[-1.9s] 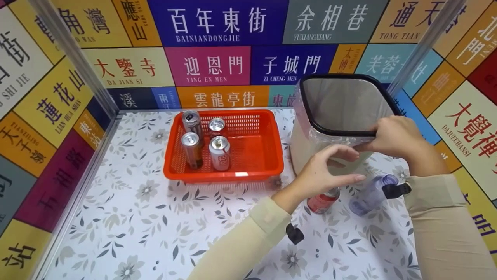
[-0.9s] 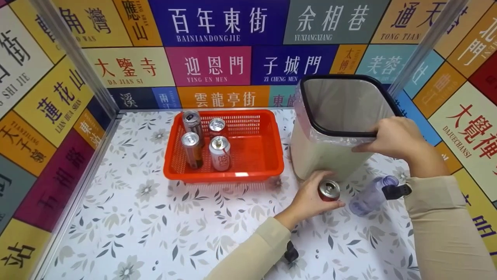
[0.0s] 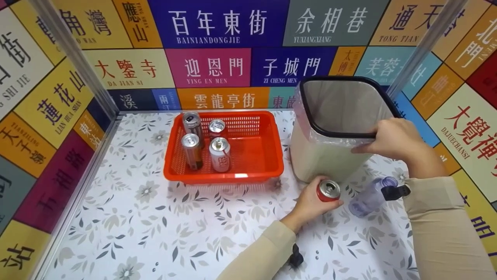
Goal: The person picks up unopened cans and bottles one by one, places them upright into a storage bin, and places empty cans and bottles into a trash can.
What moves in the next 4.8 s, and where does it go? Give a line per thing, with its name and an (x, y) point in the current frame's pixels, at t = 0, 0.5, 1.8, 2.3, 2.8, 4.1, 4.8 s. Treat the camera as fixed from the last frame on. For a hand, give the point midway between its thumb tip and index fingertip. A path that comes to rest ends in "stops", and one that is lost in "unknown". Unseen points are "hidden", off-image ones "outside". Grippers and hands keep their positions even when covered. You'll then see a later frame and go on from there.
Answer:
red soda can: (325, 195) hidden (330, 200) (323, 192) (321, 182) (302, 121) (328, 97)

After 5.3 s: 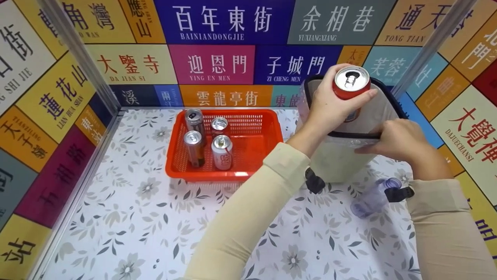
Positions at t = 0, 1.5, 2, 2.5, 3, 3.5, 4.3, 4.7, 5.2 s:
left hand: (367, 77) (370, 90) stops

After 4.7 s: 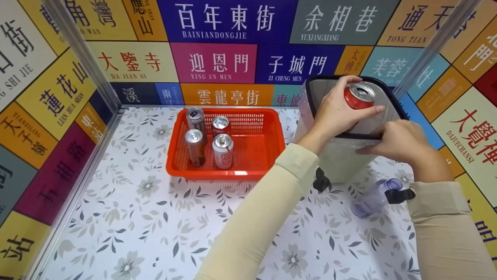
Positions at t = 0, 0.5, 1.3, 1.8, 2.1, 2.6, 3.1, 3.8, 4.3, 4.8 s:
left hand: (375, 90) (375, 91) (375, 91) (379, 92) (383, 98) (385, 125) (372, 179) (379, 184) (395, 182) (398, 184)

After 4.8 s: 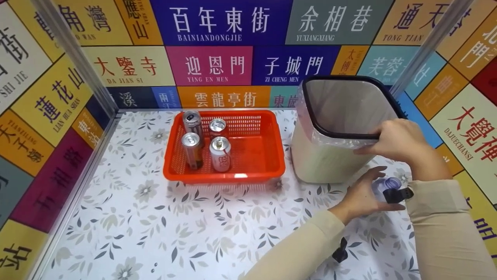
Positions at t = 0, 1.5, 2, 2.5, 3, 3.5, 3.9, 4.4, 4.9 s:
clear purple plastic bottle: (379, 191) (371, 192) (359, 194) (333, 192) (335, 191) (333, 174) (330, 150) (325, 117) (328, 95)
left hand: (397, 183) (383, 187) (372, 190) (348, 179) (350, 180) (352, 163) (351, 138) (346, 101) (346, 75)

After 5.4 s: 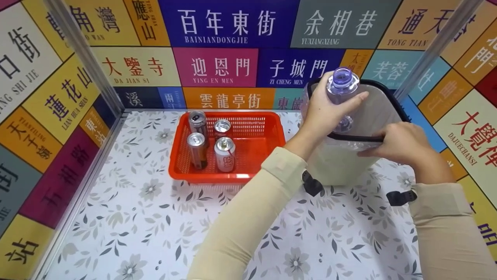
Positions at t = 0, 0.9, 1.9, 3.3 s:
left hand: (359, 81) (364, 95) stops

